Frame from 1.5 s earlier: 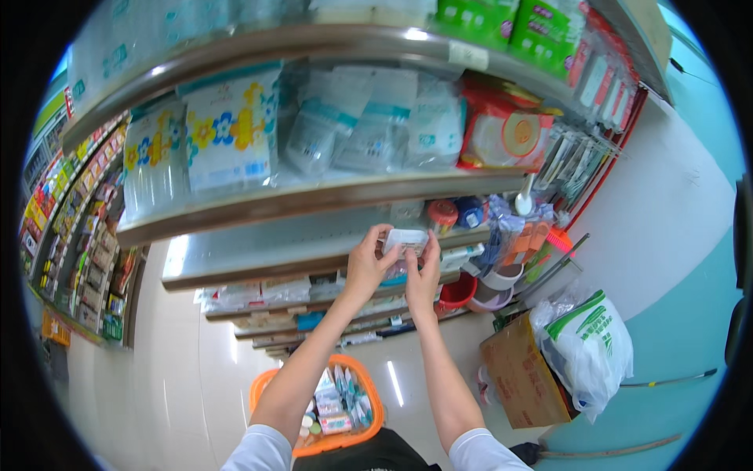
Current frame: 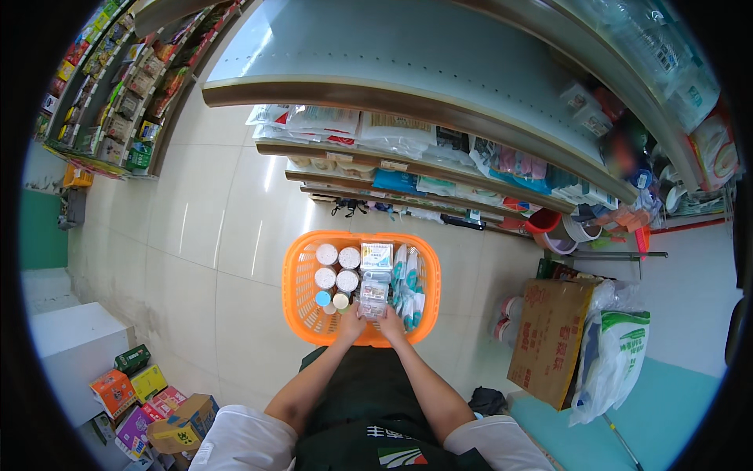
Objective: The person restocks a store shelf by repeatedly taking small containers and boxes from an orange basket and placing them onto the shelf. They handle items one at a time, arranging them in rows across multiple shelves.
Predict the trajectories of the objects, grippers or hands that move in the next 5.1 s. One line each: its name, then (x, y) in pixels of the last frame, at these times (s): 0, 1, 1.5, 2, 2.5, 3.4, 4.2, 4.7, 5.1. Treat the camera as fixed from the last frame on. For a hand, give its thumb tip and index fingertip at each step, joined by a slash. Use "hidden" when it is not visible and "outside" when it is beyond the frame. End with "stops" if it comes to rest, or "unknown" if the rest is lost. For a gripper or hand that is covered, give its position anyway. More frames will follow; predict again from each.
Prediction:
clear plastic box: (594, 120) (594, 120) (589, 129) (598, 149) (477, 233) (371, 310) stops
left hand: (363, 315)/(360, 303) (529, 209)/(523, 203) (565, 130)/(579, 102) (584, 134)/(588, 119) (462, 226)/(453, 204) (365, 316)/(357, 305) (369, 313)/(363, 299) (504, 230)/(499, 228) (561, 123)/(568, 96)
right hand: (377, 315)/(382, 303) (533, 216)/(527, 207) (571, 156)/(587, 142) (580, 159)/(604, 150) (477, 244)/(486, 227) (374, 319)/(379, 308) (377, 314)/(382, 310) (501, 231)/(492, 230) (577, 147)/(592, 132)

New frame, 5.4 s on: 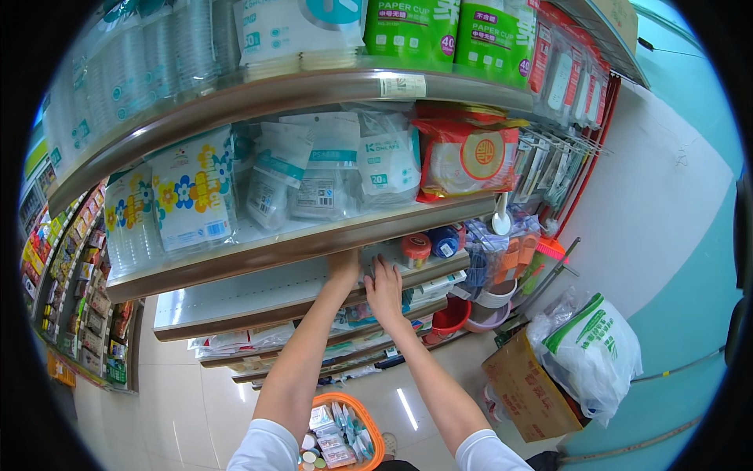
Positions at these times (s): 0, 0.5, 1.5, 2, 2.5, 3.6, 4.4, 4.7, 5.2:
clear plastic box: (362, 254) (358, 267) (332, 437) (339, 444) (337, 442) (332, 445) stops
round jar with pink lid: (415, 248) (415, 248) (415, 248) (415, 248) (415, 248) (415, 250) (336, 334) (295, 404) (298, 457)
left hand: (359, 251)/(355, 237) (350, 277)/(347, 262) (324, 444)/(321, 439) (329, 449)/(327, 442) (327, 444)/(325, 437) (414, 263)/(400, 233) (350, 351)/(326, 319) (314, 416)/(287, 393) (314, 465)/(292, 449)
right hand: (369, 277)/(377, 258) (368, 283)/(388, 260) (341, 439)/(346, 427) (347, 444)/(351, 430) (346, 440)/(349, 428) (417, 274)/(433, 251) (356, 352)/(361, 325) (317, 414)/(314, 393) (316, 461)/(311, 446)

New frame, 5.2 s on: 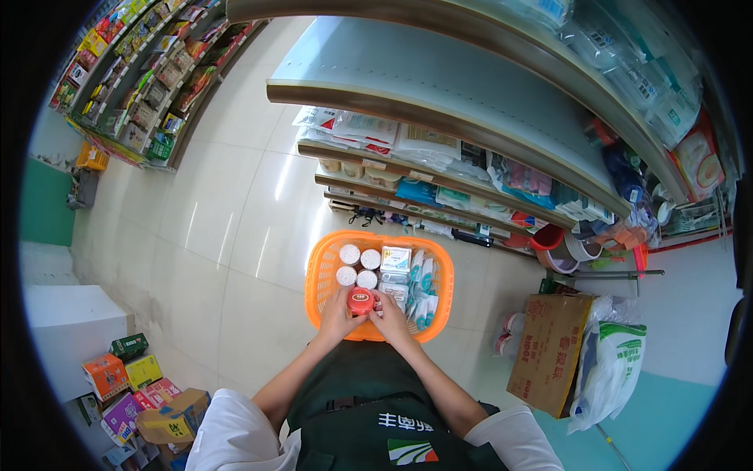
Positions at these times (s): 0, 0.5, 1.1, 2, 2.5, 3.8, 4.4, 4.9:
round jar with pink lid: (360, 301) (355, 270) (358, 254) stops
round jar with pink lid: (600, 131) (600, 131) (600, 131) hidden hidden (462, 255) (364, 290) (360, 280)
left hand: (366, 315)/(353, 287) (358, 284)/(348, 257) (358, 270)/(349, 243) (544, 199)/(544, 193) (592, 147)/(585, 135) (464, 276)/(452, 233) (371, 301)/(354, 276) (363, 292)/(350, 269)
right hand: (370, 311)/(374, 291) (367, 288)/(368, 265) (365, 274)/(370, 250) (544, 209)/(538, 203) (595, 158)/(604, 149) (473, 261)/(477, 245) (374, 289)/(380, 277) (366, 286)/(372, 272)

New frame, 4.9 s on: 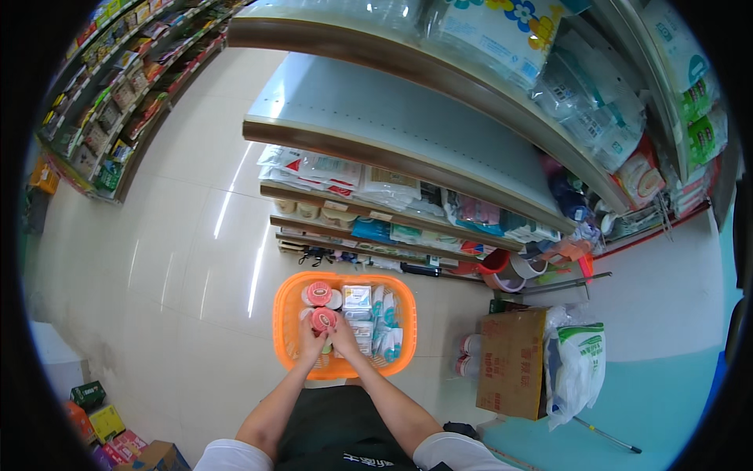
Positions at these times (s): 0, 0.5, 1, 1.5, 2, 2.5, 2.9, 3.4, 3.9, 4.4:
round blue container: (573, 206) (573, 206) (573, 206) (573, 206) (566, 208) (572, 221) (511, 244) (350, 134) (297, 94) (301, 90)
left hand: (327, 332)/(312, 310) (325, 325)/(315, 310) (383, 304)/(381, 307) (536, 244)/(538, 239) (552, 219)/(556, 193) (562, 238)/(566, 219) (495, 263)/(499, 240) (347, 168)/(326, 128) (292, 106)/(280, 82) (299, 93)/(298, 80)
right hand: (329, 326)/(333, 311) (333, 325)/(339, 313) (383, 313)/(378, 307) (530, 255)/(521, 256) (567, 216)/(568, 216) (565, 234)/(571, 228) (501, 256)/(516, 240) (349, 164)/(374, 129) (294, 103)/(318, 83) (306, 98)/(311, 79)

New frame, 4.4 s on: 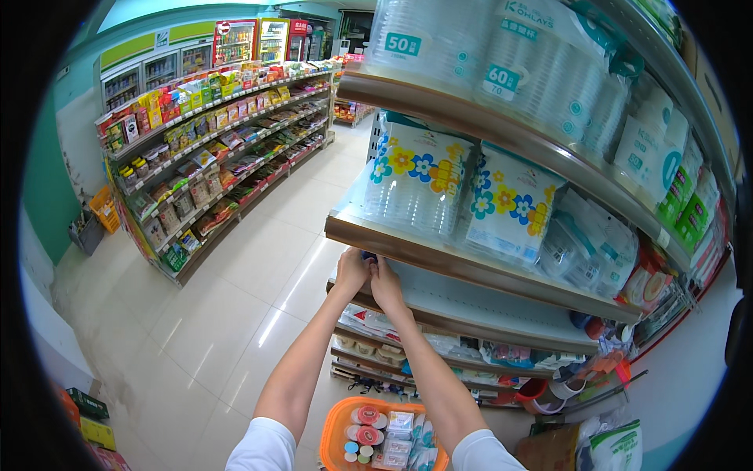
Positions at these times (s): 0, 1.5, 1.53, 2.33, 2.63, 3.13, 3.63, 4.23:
round red container: (594, 327) (591, 328) (591, 328) (587, 334) (523, 324) (386, 271) (368, 257) (366, 256)
left hand: (367, 259)/(366, 248) (591, 331)/(584, 325) (591, 330)/(585, 323) (587, 343)/(586, 322) (529, 336)/(519, 311) (387, 280)/(373, 262) (358, 263)/(359, 250) (358, 262)/(361, 250)
right hand: (372, 264)/(376, 248) (588, 332)/(601, 332) (588, 330)/(601, 331) (575, 339)/(591, 334) (514, 333)/(532, 320) (386, 282)/(401, 264) (365, 260)/(379, 249) (363, 252)/(370, 246)

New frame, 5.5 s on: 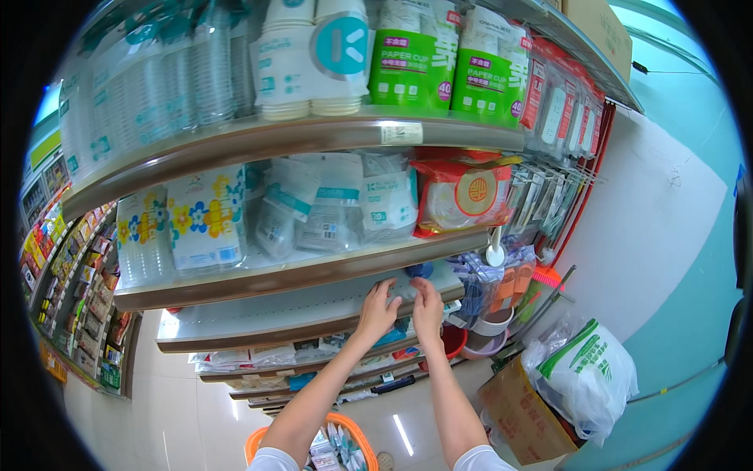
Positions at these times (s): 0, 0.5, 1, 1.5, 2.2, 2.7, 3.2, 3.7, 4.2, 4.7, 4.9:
round blue container: (418, 270) (418, 275) (391, 284) (233, 311) (174, 318) (174, 313) (170, 319) stops
left hand: (396, 301)/(391, 280) (416, 280)/(407, 263) (387, 293)/(372, 267) (241, 319)/(219, 300) (182, 325)/(165, 309) (179, 321)/(162, 303) (240, 349)/(243, 354) (380, 312)/(378, 305) (424, 268)/(420, 257) (428, 269)/(425, 258) (422, 285)/(420, 263)
right hand: (416, 294)/(417, 282) (419, 278)/(432, 263) (391, 286)/(406, 270) (239, 316)/(250, 298) (179, 325)/(186, 306) (177, 320)/(183, 301) (248, 351)/(253, 367) (394, 312)/(384, 322) (434, 263)/(443, 254) (430, 261)/(438, 255) (427, 269)/(441, 264)

